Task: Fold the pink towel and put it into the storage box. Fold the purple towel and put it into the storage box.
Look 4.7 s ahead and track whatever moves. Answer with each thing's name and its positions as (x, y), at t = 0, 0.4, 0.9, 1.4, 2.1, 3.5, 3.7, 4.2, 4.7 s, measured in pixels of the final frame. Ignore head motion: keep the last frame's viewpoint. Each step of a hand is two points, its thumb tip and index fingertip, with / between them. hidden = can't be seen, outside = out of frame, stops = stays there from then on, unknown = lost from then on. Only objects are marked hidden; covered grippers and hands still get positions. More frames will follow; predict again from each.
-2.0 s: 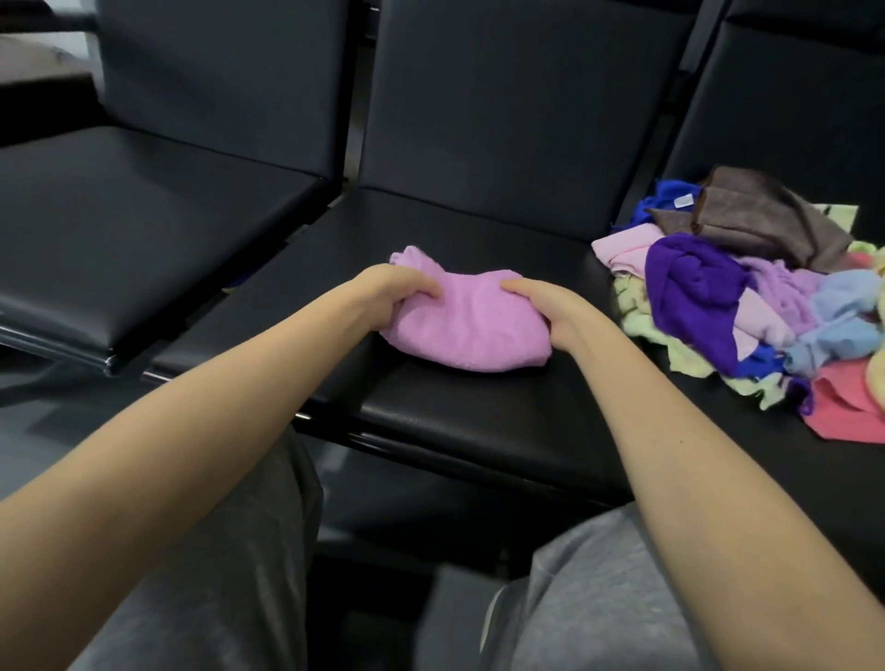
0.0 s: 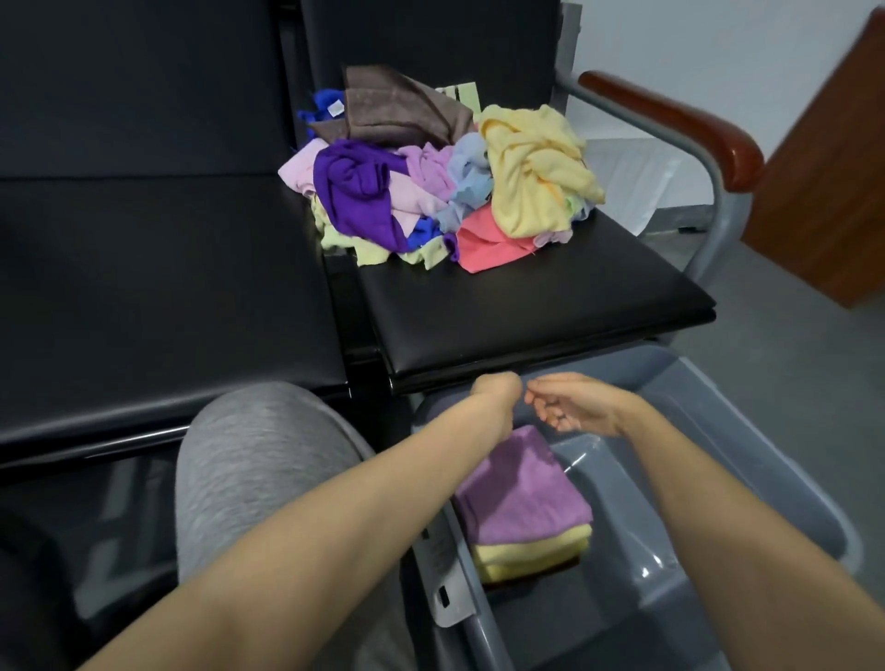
dark purple towel: (359, 190) (359, 190) (363, 185) (348, 140) (197, 196) (136, 269) (139, 284) (120, 261) (73, 261)
left hand: (513, 389)/(530, 392) (511, 256)/(521, 252) (377, 211)/(331, 173) (312, 85)/(318, 95) (198, 114)/(188, 152) (55, 219)/(49, 175) (83, 251)/(93, 221) (63, 243)/(44, 198) outside
right hand: (524, 382)/(529, 399) (508, 236)/(503, 252) (428, 212)/(418, 214) (379, 185)/(392, 159) (180, 154)/(190, 144) (112, 203)/(131, 224) (87, 217)/(101, 229) (172, 168)/(156, 160) (186, 185)/(147, 161)

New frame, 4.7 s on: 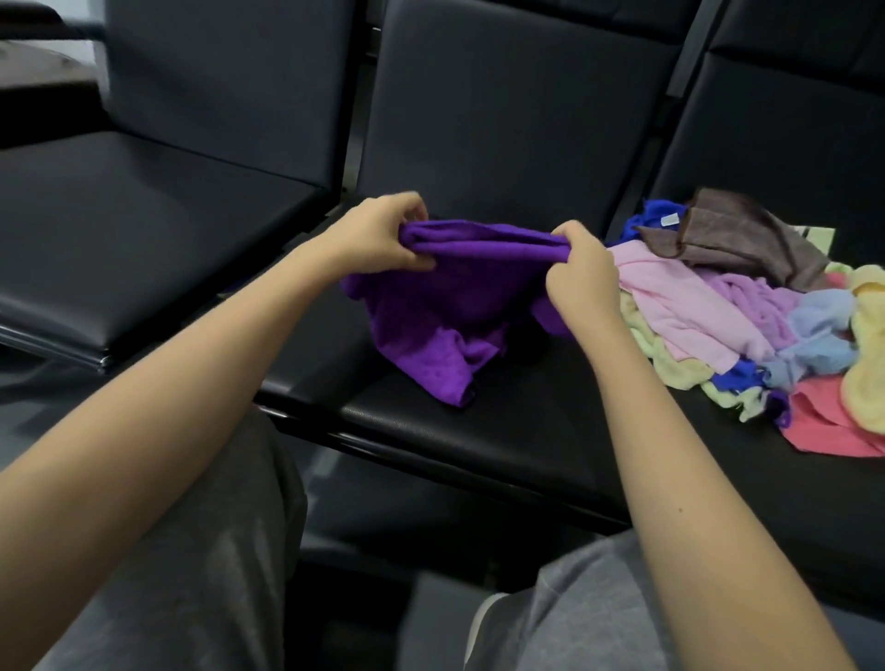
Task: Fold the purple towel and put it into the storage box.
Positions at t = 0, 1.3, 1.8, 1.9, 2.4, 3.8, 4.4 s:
dark purple towel: (456, 297) (416, 354) (383, 346) (388, 354) (406, 352) (451, 343) (493, 293)
left hand: (426, 264)/(422, 234) (350, 311)/(362, 311) (352, 309)/(365, 301) (360, 312)/(374, 303) (379, 286)/(395, 269) (350, 256)/(346, 250) (378, 209)/(376, 208)
right hand: (575, 271)/(550, 241) (508, 361)/(513, 356) (415, 338)/(416, 333) (415, 326)/(406, 317) (429, 322)/(426, 322) (557, 363)/(553, 360) (629, 257)/(619, 252)

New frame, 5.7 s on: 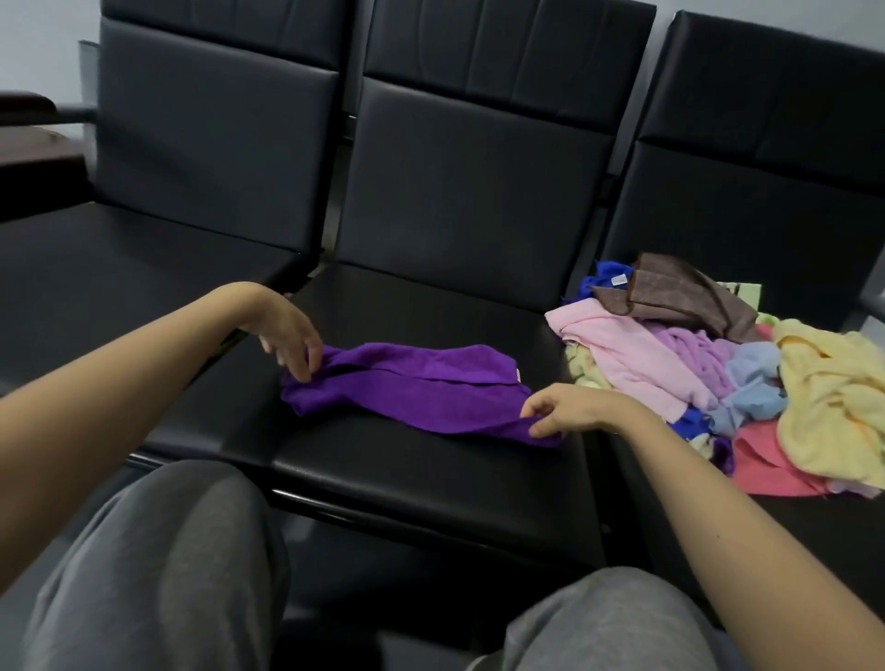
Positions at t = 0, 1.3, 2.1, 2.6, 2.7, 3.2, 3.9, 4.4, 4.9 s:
dark purple towel: (422, 389) (450, 387) (489, 359) (458, 320) (456, 327) (411, 387) (419, 378) (425, 394) (410, 391)
left hand: (300, 378)/(313, 373) (424, 360)/(475, 351) (390, 344)/(389, 350) (366, 242)/(360, 252) (357, 255)/(358, 271) (380, 333)/(383, 307) (444, 413)/(458, 392) (393, 357)/(382, 340) (334, 372)/(307, 359)
right hand: (529, 433)/(522, 429) (538, 362)/(532, 359) (605, 295)/(598, 292) (604, 287)/(601, 294) (609, 312)/(591, 319) (530, 375)/(543, 370) (559, 409)/(554, 399) (527, 379)/(533, 354) (451, 427)/(456, 396)

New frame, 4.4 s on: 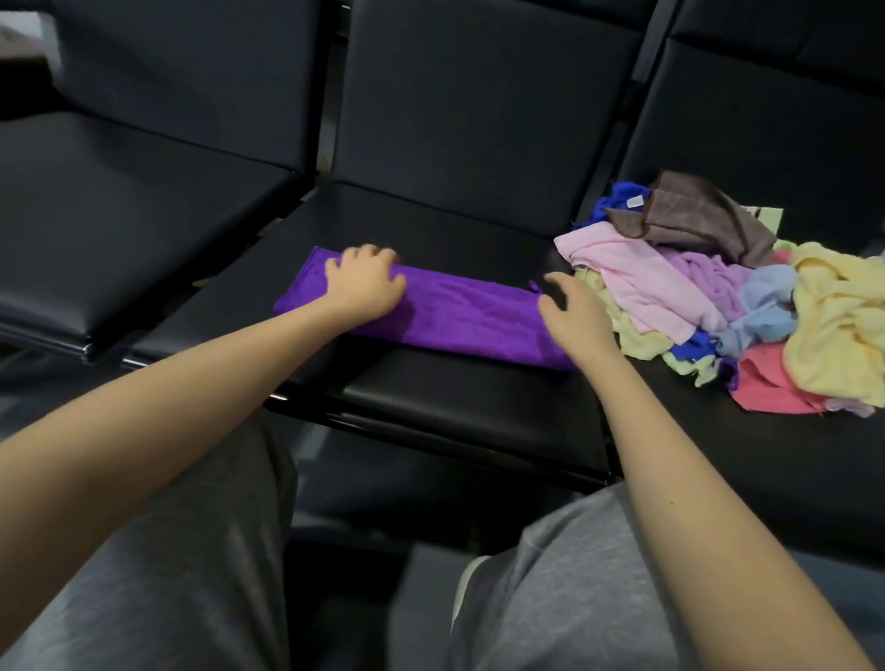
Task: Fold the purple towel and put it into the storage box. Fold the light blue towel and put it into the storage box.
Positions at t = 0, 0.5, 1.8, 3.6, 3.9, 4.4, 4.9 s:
dark purple towel: (431, 313) (417, 310) (485, 333) (717, 637) stops
left hand: (399, 273)/(387, 257) (338, 287)/(310, 275) (484, 310)/(471, 308) (742, 575)/(726, 568) (811, 479)/(855, 493) (670, 324)/(679, 318) (658, 331)/(664, 327)
right hand: (538, 296)/(544, 272) (458, 344)/(463, 315) (525, 335)/(534, 335) (759, 580)/(753, 585) (793, 447)/(808, 473) (743, 360)/(722, 335) (775, 327)/(770, 327)

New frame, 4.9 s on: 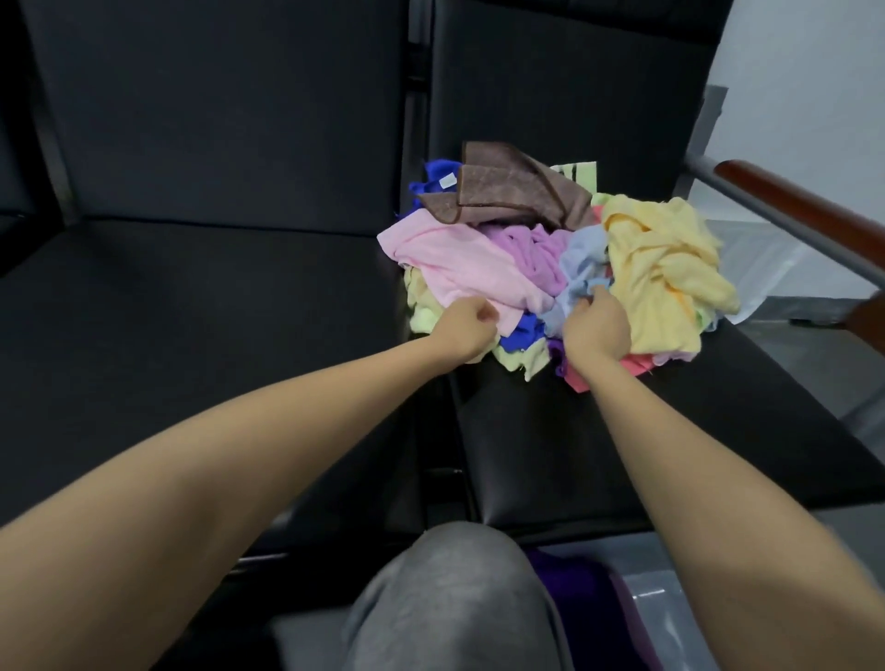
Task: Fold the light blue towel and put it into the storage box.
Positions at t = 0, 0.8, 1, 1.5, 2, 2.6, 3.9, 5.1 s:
light blue scalloped towel: (581, 277) (414, 299) (336, 293) (243, 305) (220, 357) (207, 296) (222, 390) (195, 375)
left hand: (482, 328)/(491, 319) (438, 249)/(440, 251) (333, 250)/(301, 250) (193, 212)/(175, 220) (219, 260)/(245, 288) (17, 216)/(74, 223) (84, 365)/(93, 374) (95, 391)/(153, 350)
right hand: (591, 298)/(591, 295) (482, 154)/(496, 176) (372, 172)/(399, 185) (225, 209)/(216, 217) (206, 261)/(177, 243) (288, 205)/(258, 209) (297, 354)/(292, 345) (235, 399)/(221, 352)

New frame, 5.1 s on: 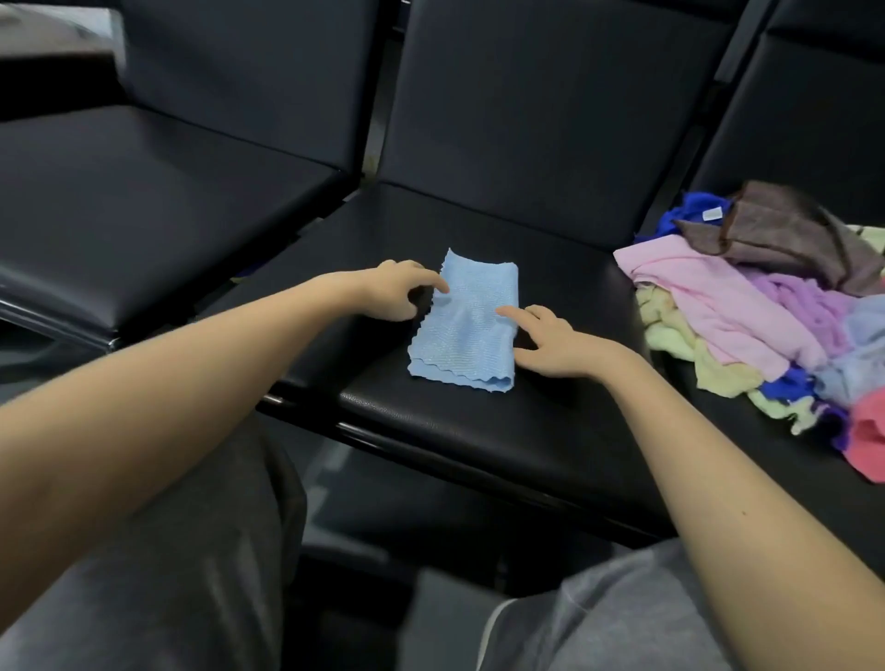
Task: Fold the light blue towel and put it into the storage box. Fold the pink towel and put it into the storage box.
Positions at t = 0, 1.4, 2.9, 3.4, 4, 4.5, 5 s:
light blue scalloped towel: (467, 322) (492, 309) (851, 447) outside outside stops
left hand: (408, 310)/(447, 292) (455, 310)/(457, 311) (857, 422)/(858, 429) outside outside/(773, 667) outside (774, 365)/(774, 328)
right hand: (505, 352)/(495, 310) (511, 302)/(511, 303) outside outside outside outside (884, 417)/(858, 399)

